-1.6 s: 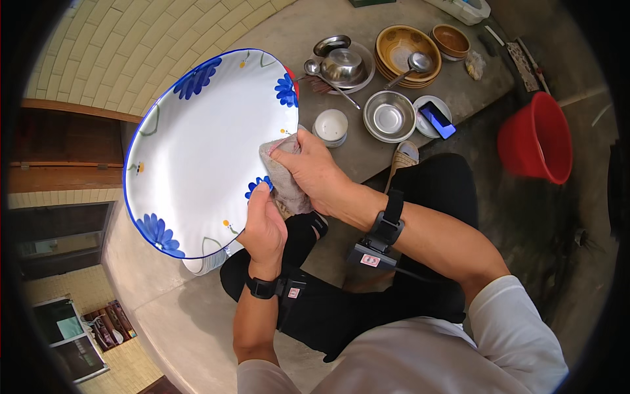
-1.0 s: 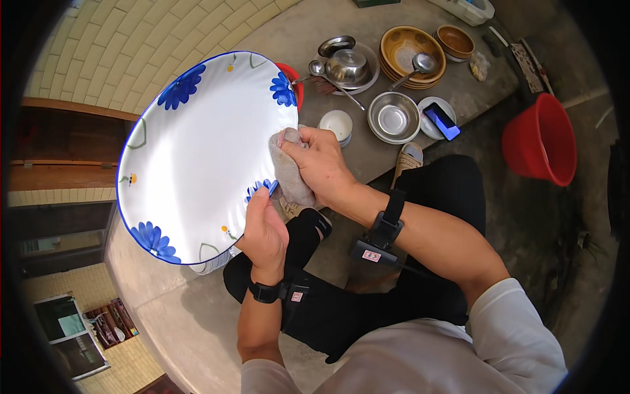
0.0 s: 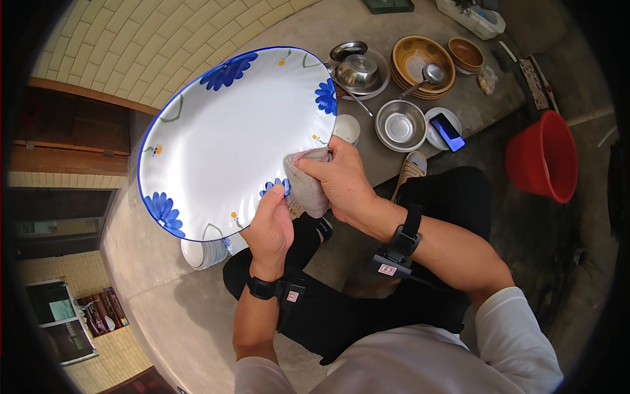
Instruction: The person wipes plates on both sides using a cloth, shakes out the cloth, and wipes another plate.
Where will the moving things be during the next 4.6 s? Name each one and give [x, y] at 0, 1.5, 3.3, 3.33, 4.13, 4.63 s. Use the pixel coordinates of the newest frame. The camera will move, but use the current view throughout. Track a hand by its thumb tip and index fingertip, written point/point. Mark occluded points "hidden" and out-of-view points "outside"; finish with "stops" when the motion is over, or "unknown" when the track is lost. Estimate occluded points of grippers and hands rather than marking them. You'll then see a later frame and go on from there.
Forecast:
white oval plate with blue flowers: [236, 143] [235, 148] [270, 143] [270, 143] [267, 118] [268, 114]
gray dishcloth: [307, 181] [315, 171] [339, 177] [340, 181] [322, 169] [322, 160]
left hand: [275, 185]/[256, 167] [278, 190]/[257, 170] [266, 204]/[256, 166] [265, 201]/[254, 164] [281, 200]/[254, 161] [282, 200]/[255, 159]
right hand: [294, 154]/[295, 139] [306, 137]/[302, 149] [317, 154]/[326, 155] [317, 159]/[325, 157] [307, 135]/[307, 139] [312, 138]/[316, 135]

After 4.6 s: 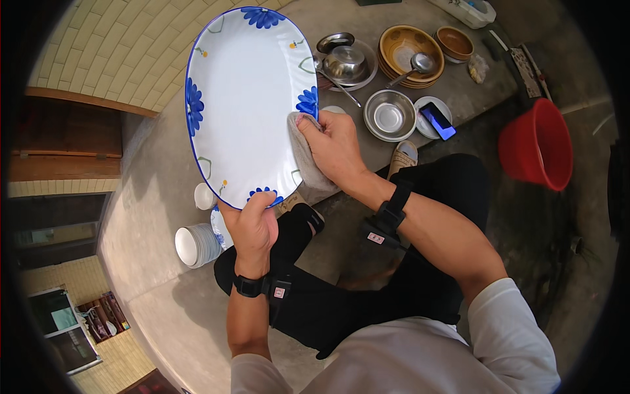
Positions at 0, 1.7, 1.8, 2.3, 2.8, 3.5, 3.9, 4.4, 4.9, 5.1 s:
white oval plate with blue flowers: [252, 108] [272, 108] [270, 110] [271, 121] [285, 137] [305, 156] [304, 144] [303, 148] [298, 145] [295, 145]
gray dishcloth: [308, 153] [321, 168] [323, 171] [323, 184] [379, 78] [311, 92] [283, 166] [285, 148] [320, 122] [356, 72]
left hand: [269, 194]/[240, 154] [272, 205]/[246, 166] [272, 202]/[245, 164] [270, 197]/[248, 155] [272, 193]/[260, 149] [286, 210]/[271, 155] [282, 202]/[269, 153] [278, 180]/[271, 151] [275, 191]/[266, 149] [270, 195]/[260, 152]
right hand: [297, 130]/[301, 128] [312, 139]/[309, 138] [312, 140]/[308, 139] [305, 156]/[308, 141] [397, 40]/[382, 39] [313, 101]/[315, 85] [285, 182]/[276, 168] [290, 161]/[280, 150] [333, 133]/[325, 127] [360, 57]/[350, 50]

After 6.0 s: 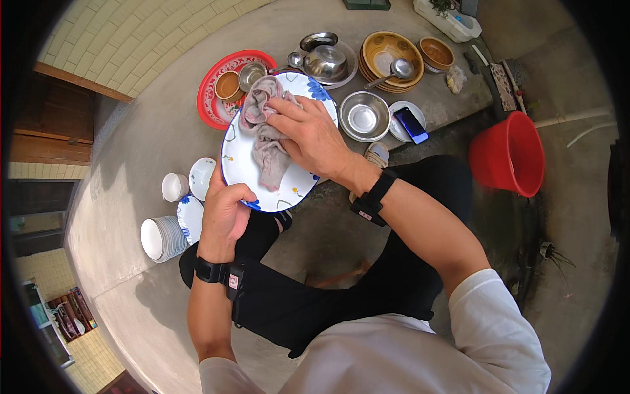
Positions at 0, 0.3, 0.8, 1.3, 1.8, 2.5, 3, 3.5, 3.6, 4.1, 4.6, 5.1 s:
white oval plate with blue flowers: [279, 141] [273, 129] [262, 133] [270, 156] [290, 169] [292, 187] [285, 174] [293, 190] [293, 193] [269, 165] [293, 177] [306, 165]
gray dishcloth: [267, 128] [293, 124] [297, 122] [278, 175] [316, 132] [299, 147] [310, 126] [285, 153] [264, 180] [322, 117] [320, 115] [258, 150]
left hand: [249, 191]/[242, 137] [252, 181]/[234, 127] [231, 184]/[225, 138] [232, 165]/[247, 143] [230, 148]/[250, 144] [292, 198]/[281, 174] [284, 189]/[268, 168] [295, 200]/[283, 179] [306, 200]/[293, 175] [248, 182]/[230, 155] [271, 203]/[262, 170] [299, 191]/[288, 169]
right hand: [286, 136]/[270, 120] [300, 133]/[290, 115] [315, 131]/[299, 115] [302, 192]/[270, 162] [323, 161]/[303, 122] [312, 178]/[279, 136] [305, 152]/[295, 120] [286, 187]/[268, 148] [283, 196]/[258, 160] [309, 134]/[303, 103] [310, 141]/[304, 108] [268, 173]/[264, 145]

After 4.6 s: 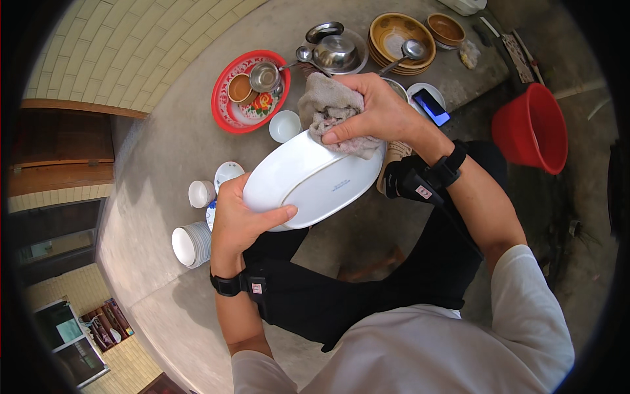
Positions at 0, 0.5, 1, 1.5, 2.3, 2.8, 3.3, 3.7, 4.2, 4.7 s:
white oval plate with blue flowers: [313, 177] [326, 162] [317, 174] [321, 160] [329, 165] [311, 148] [309, 149] [310, 168] [316, 193] [318, 184]
gray dishcloth: [333, 111] [275, 154] [305, 101] [325, 77] [274, 149] [347, 95] [346, 79] [322, 89] [265, 125] [258, 146]
left hand: [294, 204]/[282, 173] [321, 189]/[308, 167] [321, 187]/[309, 175] [322, 190]/[309, 178] [327, 186]/[315, 180] [313, 193]/[297, 178] [302, 184]/[292, 161] [318, 179]/[307, 155] [316, 178]/[305, 161] [324, 176]/[308, 158]
right hand: [325, 139]/[315, 106] [288, 175]/[280, 148] [297, 128]/[305, 110] [314, 88]/[319, 77] [283, 167]/[277, 140] [339, 73]/[331, 77] [337, 57]/[334, 61] [306, 82]/[306, 79] [276, 146]/[273, 116] [269, 169]/[272, 144]

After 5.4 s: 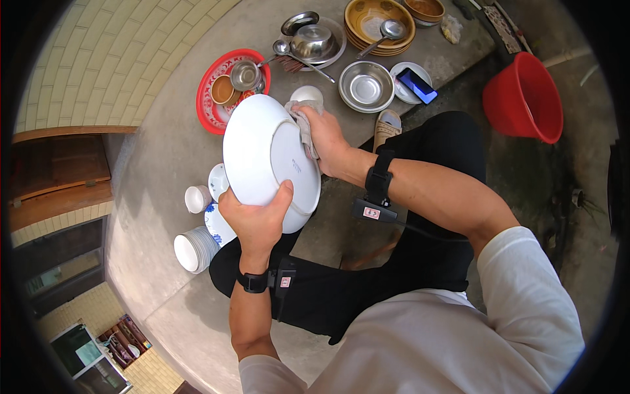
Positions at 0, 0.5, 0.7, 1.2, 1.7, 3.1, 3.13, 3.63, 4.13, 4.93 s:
white oval plate with blue flowers: [272, 164] [266, 149] [274, 156] [295, 180] [299, 194] [322, 181] [323, 182] [328, 176] [337, 186] [325, 188]
gray dishcloth: [305, 125] [314, 90] [313, 94] [253, 121] [280, 129] [335, 101] [335, 102] [357, 109] [315, 133] [333, 131]
left hand: [288, 177]/[270, 165] [258, 179]/[236, 150] [273, 179]/[260, 161] [304, 170]/[293, 160] [301, 189]/[295, 174] [331, 176]/[299, 156] [331, 177]/[299, 156] [336, 178]/[307, 163] [344, 189]/[329, 162] [335, 187]/[314, 164]
right hand: [298, 105]/[293, 112] [299, 77]/[298, 77] [298, 85]/[297, 86] [245, 143]/[248, 121] [287, 148]/[265, 114] [333, 133]/[312, 88] [335, 136]/[312, 89] [357, 141]/[336, 100] [325, 161]/[303, 123] [336, 156]/[315, 123]

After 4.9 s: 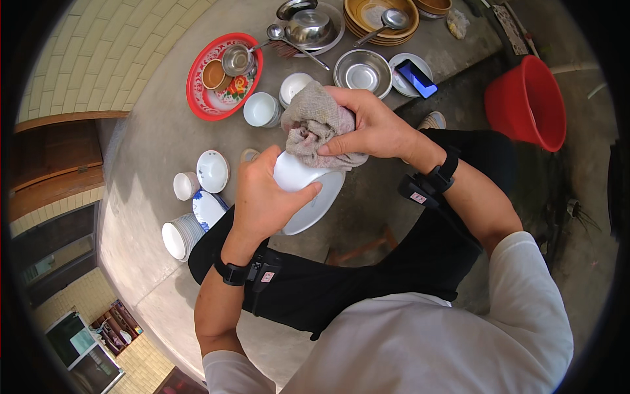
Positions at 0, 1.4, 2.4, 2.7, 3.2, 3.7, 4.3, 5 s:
white oval plate with blue flowers: [309, 184] [294, 168] [265, 139] [270, 141] [282, 148] [299, 190] [298, 175] [299, 141]
gray dishcloth: [318, 124] [322, 103] [327, 103] [333, 109] [325, 93] [239, 141] [274, 105] [324, 68]
left hand: [319, 184]/[298, 158] [303, 170]/[274, 151] [252, 141]/[225, 116] [249, 141]/[226, 118] [275, 170]/[264, 139] [314, 169]/[293, 135] [310, 181]/[300, 158] [289, 166]/[267, 129]
right hand: [320, 152]/[300, 114] [319, 137]/[304, 93] [312, 108]/[310, 81] [318, 108]/[315, 86] [314, 102]/[305, 78] [252, 170]/[246, 132] [262, 126]/[271, 98] [310, 63]/[312, 58]

